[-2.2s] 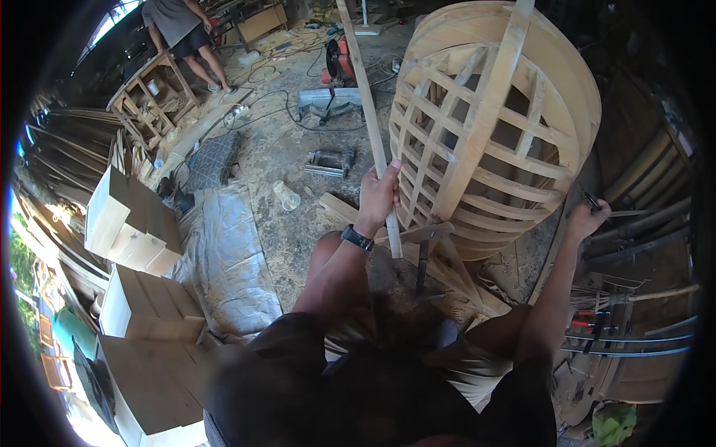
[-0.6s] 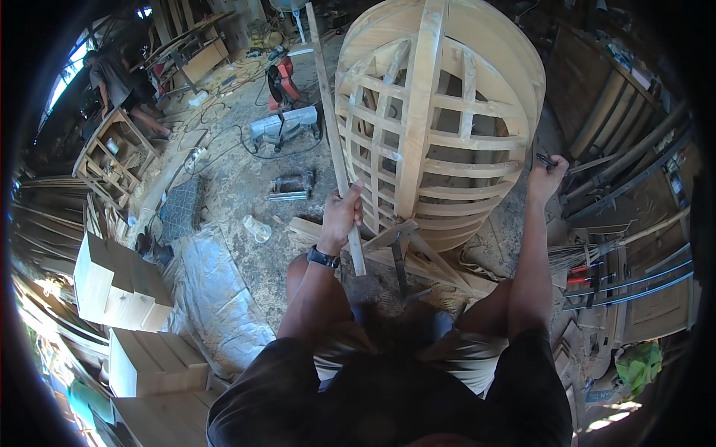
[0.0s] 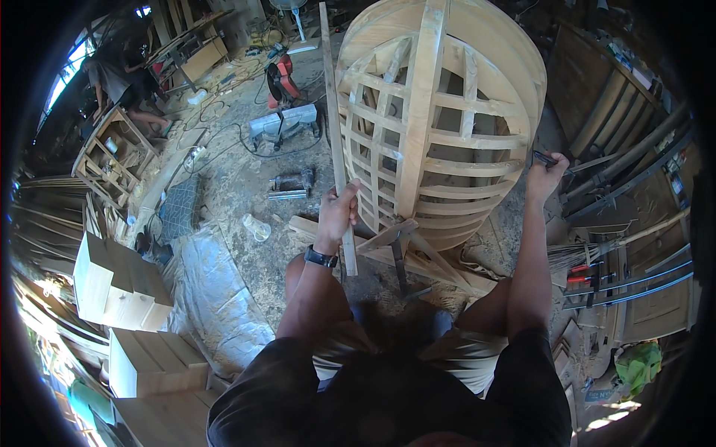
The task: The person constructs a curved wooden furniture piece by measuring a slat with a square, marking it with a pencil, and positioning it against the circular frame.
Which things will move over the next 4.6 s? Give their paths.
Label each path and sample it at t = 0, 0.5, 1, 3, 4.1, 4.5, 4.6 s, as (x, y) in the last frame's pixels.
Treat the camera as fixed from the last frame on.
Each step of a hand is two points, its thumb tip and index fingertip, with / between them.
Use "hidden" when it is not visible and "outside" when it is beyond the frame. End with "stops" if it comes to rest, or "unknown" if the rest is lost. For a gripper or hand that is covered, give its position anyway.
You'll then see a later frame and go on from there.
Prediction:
long curved wooden slat: (335, 140) (331, 141) (339, 145) (339, 135) (463, 168) (469, 144) (425, 134)
black marking pen: (545, 158) (543, 157) (538, 155) (544, 156) (562, 170) (542, 202) (533, 206)
left hand: (358, 182)/(351, 201) (357, 182)/(349, 201) (360, 182)/(352, 202) (364, 187)/(359, 198) (396, 212)/(396, 188) (387, 210)/(377, 186) (374, 200)/(361, 182)
right hand: (543, 155)/(553, 155) (543, 152)/(550, 152) (537, 152)/(545, 150) (542, 158)/(548, 153) (555, 167)/(560, 168) (545, 206)/(543, 204) (539, 211)/(537, 208)

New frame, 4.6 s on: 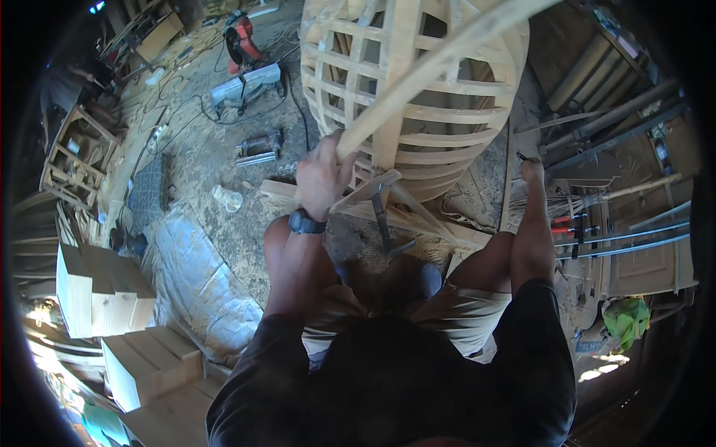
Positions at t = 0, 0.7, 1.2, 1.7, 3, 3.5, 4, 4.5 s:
long curved wooden slat: (414, 78) (275, 61) (299, 60) (288, 60) (290, 73) (294, 103) (297, 99) (295, 94)
black marking pen: (524, 158) (522, 151) (535, 153) (533, 147) (630, 115) hidden hidden hidden
left hand: (359, 151)/(344, 132) (318, 130)/(313, 130) (335, 129)/(329, 128) (325, 131)/(320, 130) stops
right hand: (530, 163)/(528, 160) (524, 157)/(523, 153) (533, 155)/(533, 157) (530, 133)/(528, 146) (637, 114)/(623, 106) unknown

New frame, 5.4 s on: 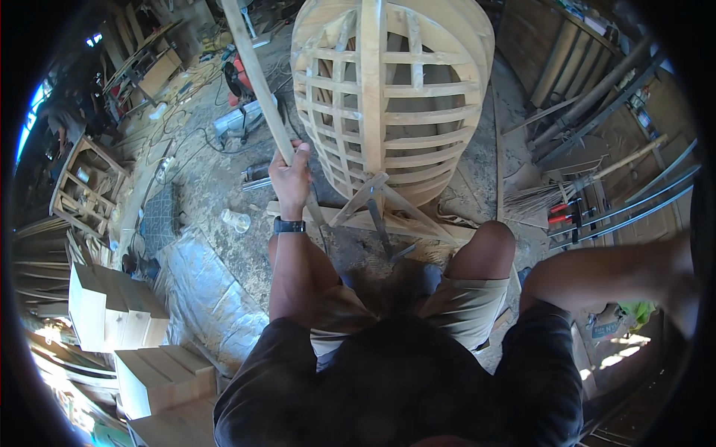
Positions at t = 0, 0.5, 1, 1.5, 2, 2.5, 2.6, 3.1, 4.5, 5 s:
long curved wooden slat: (268, 110) (252, 92) (248, 83) (244, 74) (259, 110) (261, 127) (258, 131) (249, 137) (257, 129) (254, 131)

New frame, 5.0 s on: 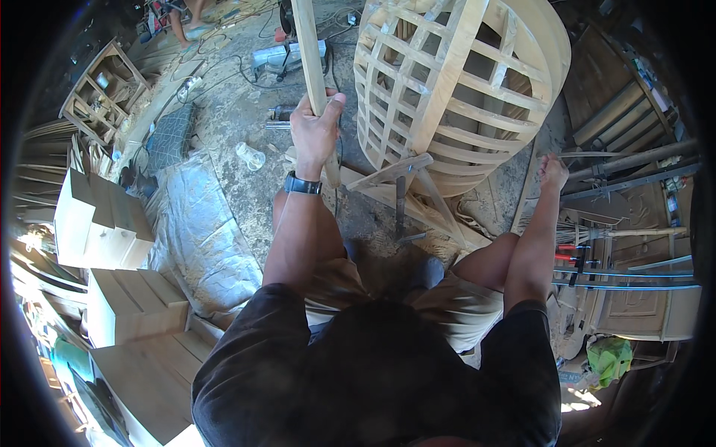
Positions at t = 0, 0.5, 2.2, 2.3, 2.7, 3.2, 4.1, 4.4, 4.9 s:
long curved wooden slat: (312, 67) (198, 89) (197, 62) (207, 58) (227, 53) (239, 70) (252, 69) (249, 69) (247, 64)
small wood offcut: hidden hidden hidden hidden hidden hidden (299, 58) (309, 61) (320, 76)
left hand: (340, 95)/(336, 96) (218, 111)/(243, 108) (205, 66)/(214, 73) (214, 61)/(223, 68) (239, 56)/(243, 59) (251, 65)/(258, 69) (256, 69)/(253, 69) (255, 67)/(251, 73) (264, 59)/(260, 64)
right hand: (551, 151)/(547, 155) (500, 43)/(512, 45) unknown

